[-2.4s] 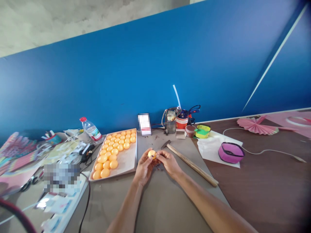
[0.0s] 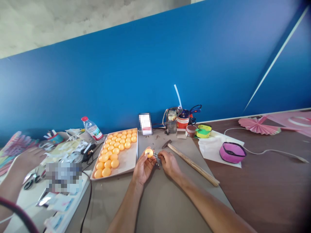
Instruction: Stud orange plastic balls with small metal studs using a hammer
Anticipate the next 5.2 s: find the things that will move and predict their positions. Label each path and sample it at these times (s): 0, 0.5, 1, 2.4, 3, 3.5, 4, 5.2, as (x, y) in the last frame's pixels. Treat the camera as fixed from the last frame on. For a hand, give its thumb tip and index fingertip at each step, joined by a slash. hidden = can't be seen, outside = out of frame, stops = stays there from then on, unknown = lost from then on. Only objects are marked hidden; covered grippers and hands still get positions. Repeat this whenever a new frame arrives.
left hand: (148, 154)/(149, 147) (149, 154)/(149, 147) (151, 156)/(151, 149) (155, 157)/(153, 150) (149, 154)/(149, 148) stops
right hand: (160, 156)/(157, 157) (158, 155)/(157, 154) (157, 156)/(158, 157) (157, 155)/(159, 157) (163, 159)/(160, 156) (165, 157)/(162, 156) (165, 156)/(163, 156) (168, 155)/(163, 152)

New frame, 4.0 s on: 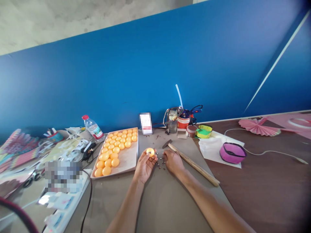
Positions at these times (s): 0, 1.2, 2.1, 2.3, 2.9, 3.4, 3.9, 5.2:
right hand: (166, 155)/(163, 156) (168, 154)/(164, 152) (166, 154)/(164, 154) (168, 154)/(164, 153) (166, 150)/(162, 149) (159, 155)/(159, 154) (160, 154)/(162, 155) (158, 155)/(159, 157)

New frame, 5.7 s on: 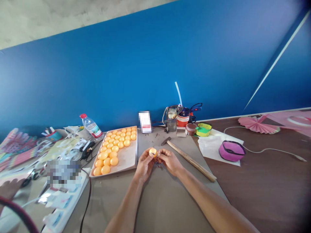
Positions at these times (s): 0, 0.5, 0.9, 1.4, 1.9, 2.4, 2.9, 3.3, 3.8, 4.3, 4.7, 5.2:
orange plastic ball: (153, 152) (153, 152) (153, 153) (153, 152) (153, 152) (153, 153) (151, 151) stops
left hand: (153, 154)/(154, 149) (153, 154)/(154, 150) (155, 155)/(155, 151) (153, 154)/(155, 149) (153, 154)/(155, 149) (154, 154)/(155, 150) (150, 152)/(150, 147) (148, 151)/(147, 147) (147, 151)/(145, 147) (145, 150)/(147, 146) (148, 151)/(148, 146) (148, 152)/(147, 146)
right hand: (157, 154)/(158, 156) (157, 155)/(158, 156) (157, 155)/(159, 155) (158, 154)/(161, 154) (157, 154)/(159, 153) (158, 156)/(158, 155) (165, 152)/(162, 149) (167, 151)/(163, 149) (169, 153)/(171, 154) (172, 157)/(171, 155) (166, 157)/(165, 156) (167, 156)/(162, 154)

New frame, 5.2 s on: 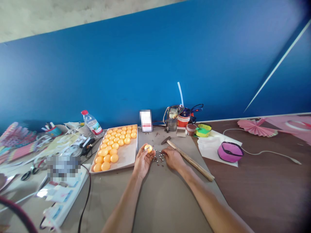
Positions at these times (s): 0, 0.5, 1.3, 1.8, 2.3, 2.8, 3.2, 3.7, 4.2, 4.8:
orange plastic ball: (148, 149) (153, 149) (153, 150) (154, 150) (154, 152) (154, 152) (152, 151) stops
left hand: (148, 150)/(147, 145) (153, 151)/(152, 145) (153, 152)/(152, 145) (154, 153)/(153, 145) (155, 154)/(154, 146) (154, 154)/(154, 146) (152, 152)/(152, 144) (150, 151)/(149, 143) (150, 151)/(150, 144) (151, 151)/(151, 145)
right hand: (166, 155)/(162, 153) (165, 148)/(163, 149) (159, 151)/(160, 151) (158, 152)/(159, 152) (158, 153)/(160, 153) (158, 152)/(161, 151) (162, 155)/(159, 154) stops

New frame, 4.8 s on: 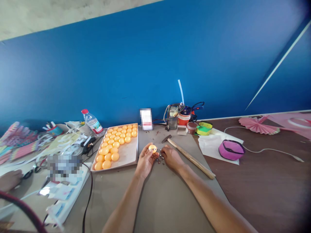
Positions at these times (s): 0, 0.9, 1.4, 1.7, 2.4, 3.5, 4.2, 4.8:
left hand: (152, 149)/(152, 143) (152, 149)/(152, 144) (153, 150)/(155, 147) (153, 150)/(156, 147) (155, 151)/(156, 148) (153, 150)/(155, 146) stops
right hand: (164, 153)/(161, 154) (162, 148)/(161, 148) (160, 150)/(161, 150) (159, 150)/(160, 151) (159, 151)/(161, 152) (163, 154)/(161, 156) stops

